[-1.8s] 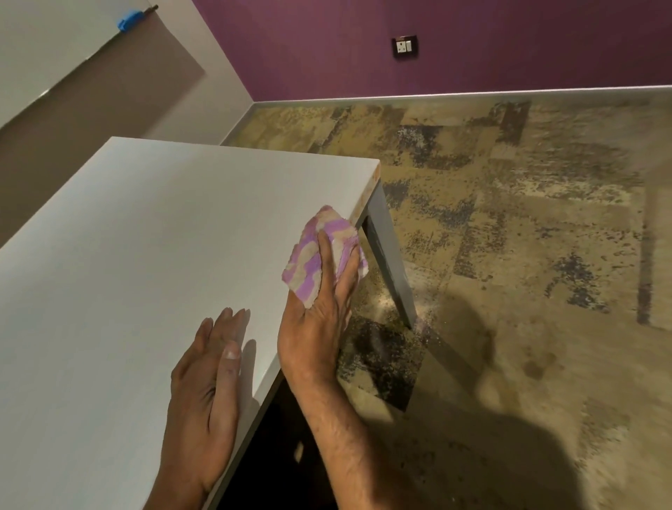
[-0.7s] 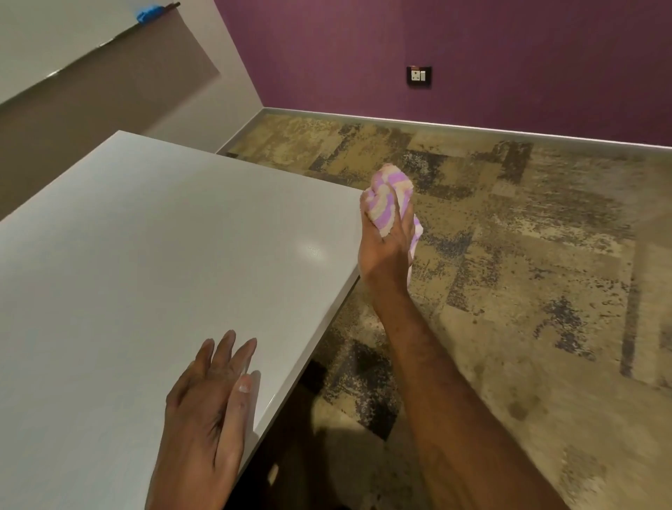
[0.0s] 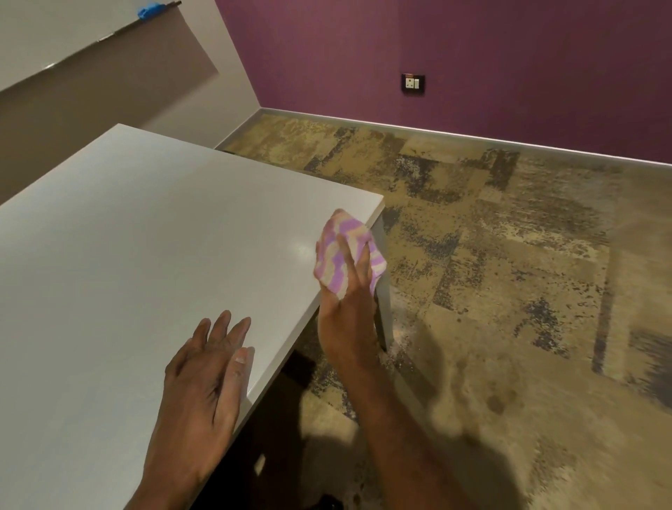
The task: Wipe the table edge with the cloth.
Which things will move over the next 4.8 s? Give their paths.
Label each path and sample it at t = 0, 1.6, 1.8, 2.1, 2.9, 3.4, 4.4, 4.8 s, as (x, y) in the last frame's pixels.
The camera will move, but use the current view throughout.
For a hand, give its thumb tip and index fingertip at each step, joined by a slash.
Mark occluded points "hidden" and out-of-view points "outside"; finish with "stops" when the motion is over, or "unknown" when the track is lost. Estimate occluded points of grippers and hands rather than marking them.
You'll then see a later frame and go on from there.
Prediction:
purple and cream zigzag cloth: (349, 251) (339, 316) (318, 306) (354, 247) (390, 208) (391, 210) (492, 206) (496, 131)
left hand: (236, 353)/(247, 318) (216, 347)/(237, 314) (221, 342)/(243, 313) (261, 307)/(271, 282) (309, 241)/(320, 218) (311, 232)/(321, 211) (354, 192)/(341, 185) (371, 169)/(347, 160)
right hand: (329, 280)/(337, 230) (324, 326)/(353, 285) (292, 349)/(327, 283) (347, 274)/(367, 224) (388, 194)/(382, 206) (378, 204)/(381, 193) (491, 185)/(474, 185) (493, 116)/(473, 122)

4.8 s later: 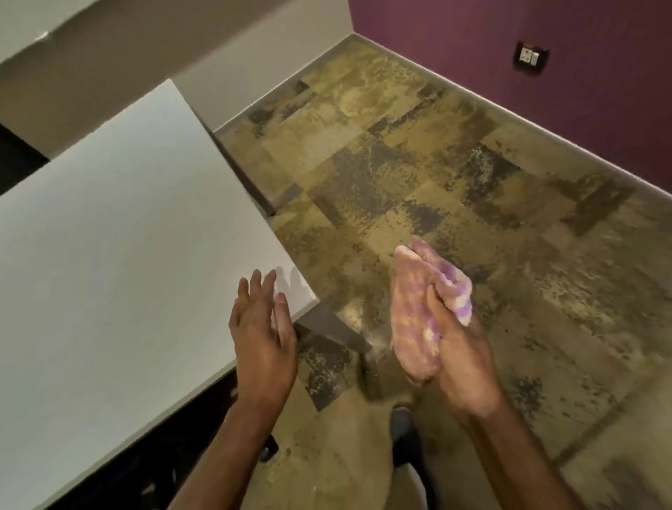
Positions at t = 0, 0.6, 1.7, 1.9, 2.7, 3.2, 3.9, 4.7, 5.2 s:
purple and cream zigzag cloth: (427, 303) (379, 201) (329, 171) (312, 162) (260, 152) (236, 167) (271, 218) (324, 288) (301, 271)
left hand: (279, 299)/(271, 271) (263, 275)/(247, 262) (352, 291)/(311, 315) (355, 279)/(325, 311) (358, 240)/(340, 265) (357, 262)/(344, 288) (363, 296)/(347, 323) (401, 341)/(385, 369) (397, 323)/(379, 350)
right hand: (429, 288)/(416, 275) (373, 190)/(356, 184) (328, 161)/(306, 156) (302, 155)/(288, 156) (265, 156)/(252, 154) (240, 183)/(236, 166) (282, 241)/(268, 220) (355, 303)/(315, 286) (319, 281)/(294, 259)

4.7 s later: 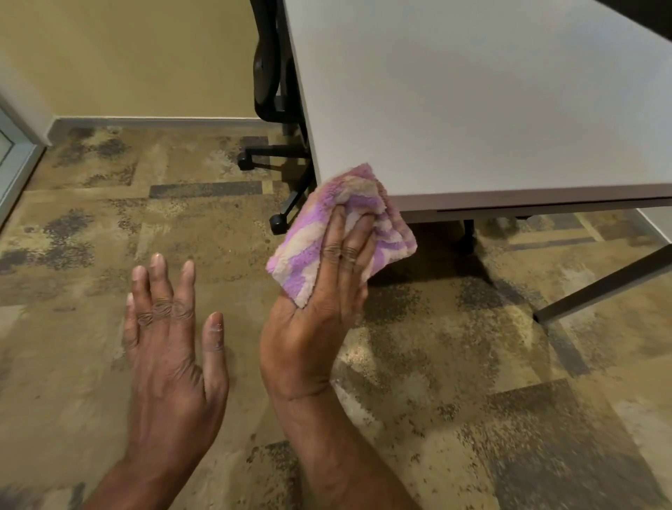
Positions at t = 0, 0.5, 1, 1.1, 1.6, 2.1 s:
purple and cream zigzag cloth: (342, 231) (388, 213) (362, 202) (347, 203) (368, 215) (466, 225)
left hand: (211, 318)/(181, 263) (235, 324)/(207, 266) (223, 314)/(197, 254) (219, 315)/(194, 255) (224, 310)/(199, 247) (283, 292)/(263, 241)
right hand: (303, 277)/(347, 211) (369, 248)/(410, 197) (328, 230)/(349, 177) (303, 221)/(313, 172) (336, 255)/(314, 206) (429, 253)/(427, 223)

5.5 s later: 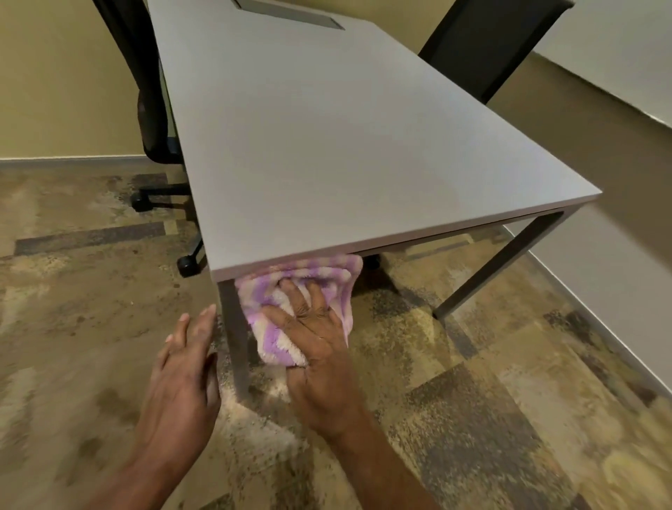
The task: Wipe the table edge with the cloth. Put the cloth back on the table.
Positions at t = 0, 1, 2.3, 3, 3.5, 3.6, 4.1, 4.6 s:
purple and cream zigzag cloth: (299, 302) (503, 228) outside outside outside outside outside (333, 25)
left hand: (208, 363)/(206, 310) (487, 174)/(491, 238) outside outside outside outside outside (327, 25)/(305, 19)
right hand: (283, 347)/(264, 301) (481, 295)/(521, 166) outside outside outside outside outside (354, 28)/(351, 23)

